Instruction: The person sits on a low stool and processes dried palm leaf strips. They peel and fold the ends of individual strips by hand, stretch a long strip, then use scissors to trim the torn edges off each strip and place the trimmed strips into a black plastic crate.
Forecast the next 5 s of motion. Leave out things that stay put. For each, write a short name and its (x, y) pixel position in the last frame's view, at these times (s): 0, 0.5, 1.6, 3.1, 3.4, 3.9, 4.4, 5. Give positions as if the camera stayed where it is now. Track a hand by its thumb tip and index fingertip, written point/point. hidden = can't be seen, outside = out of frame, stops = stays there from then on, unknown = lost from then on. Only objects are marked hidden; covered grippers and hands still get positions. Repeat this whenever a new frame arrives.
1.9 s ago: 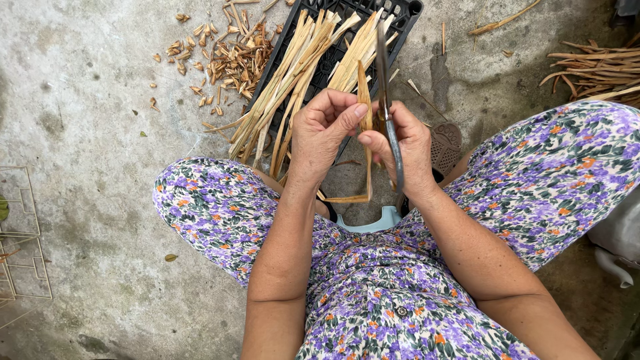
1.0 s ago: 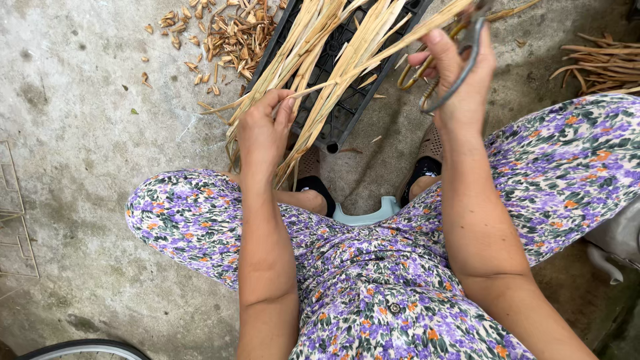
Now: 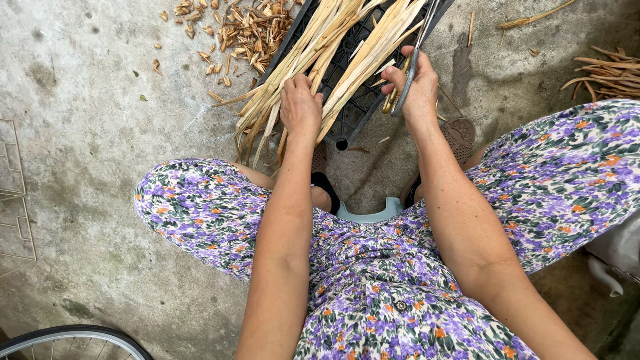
large metal scissors: (415, 55) (418, 45) (457, 35) (372, 83) (380, 83) (411, 79) (401, 70) (382, 79)
dried palm leaf strip: hidden (321, 80) (365, 111) (359, 110) (360, 115) (369, 124) (373, 120) (366, 114)
left hand: (319, 96)/(308, 86) (299, 83)/(292, 86) (352, 124)/(350, 95) (353, 69)/(352, 70) (361, 78)/(361, 80) (373, 84)/(373, 82) (371, 89)/(379, 80) (363, 72)/(363, 70)
right hand: (391, 71)/(405, 51) (391, 65)/(403, 46) (405, 57)/(426, 32) (345, 121)/(368, 68) (353, 118)/(374, 72) (376, 100)/(393, 72) (380, 104)/(377, 77) (365, 118)/(370, 81)

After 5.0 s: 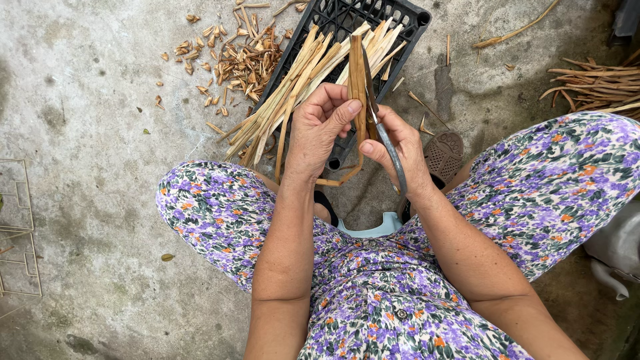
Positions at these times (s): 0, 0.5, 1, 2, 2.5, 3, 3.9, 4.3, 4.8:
large metal scissors: (373, 108) (373, 115) (383, 114) (500, 72) (452, 58) (417, 75) (462, 57) (428, 76) (440, 71)
dried palm leaf strip: (361, 140) (361, 138) (366, 146) (407, 125) (358, 96) (360, 95) hidden hidden hidden
dried palm leaf strip: hidden hidden hidden hidden hidden hidden (362, 137) (352, 169) (358, 169)
left hand: (355, 102)/(355, 100) (355, 103)/(354, 102) (367, 112)/(361, 111) (393, 144)/(397, 128) (326, 127)/(324, 129) (326, 119)/(315, 112) (355, 151)/(351, 138) (376, 145)/(374, 139) (368, 122)/(368, 113)
right hand: (360, 144)/(363, 109) (355, 145)/(362, 116) (366, 138)/(368, 115) (451, 87)/(474, 67) (422, 67)/(443, 45) (393, 89)/(406, 71) (408, 84)/(437, 44) (379, 113)/(406, 73) (393, 104)/(416, 62)

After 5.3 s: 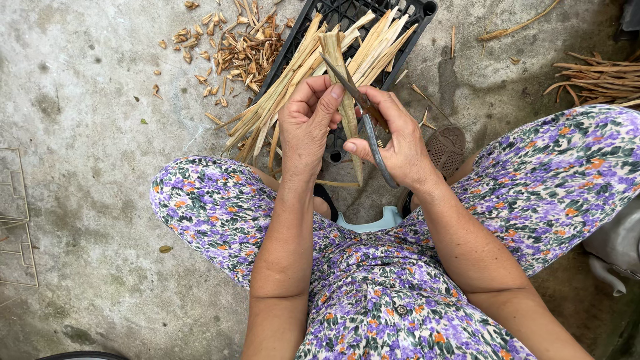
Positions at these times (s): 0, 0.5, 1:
left hand: (337, 88)/(339, 85) (341, 89)/(345, 86) (356, 99)/(358, 95)
right hand: (342, 148)/(362, 88) (344, 144)/(359, 100) (351, 138)/(364, 99)

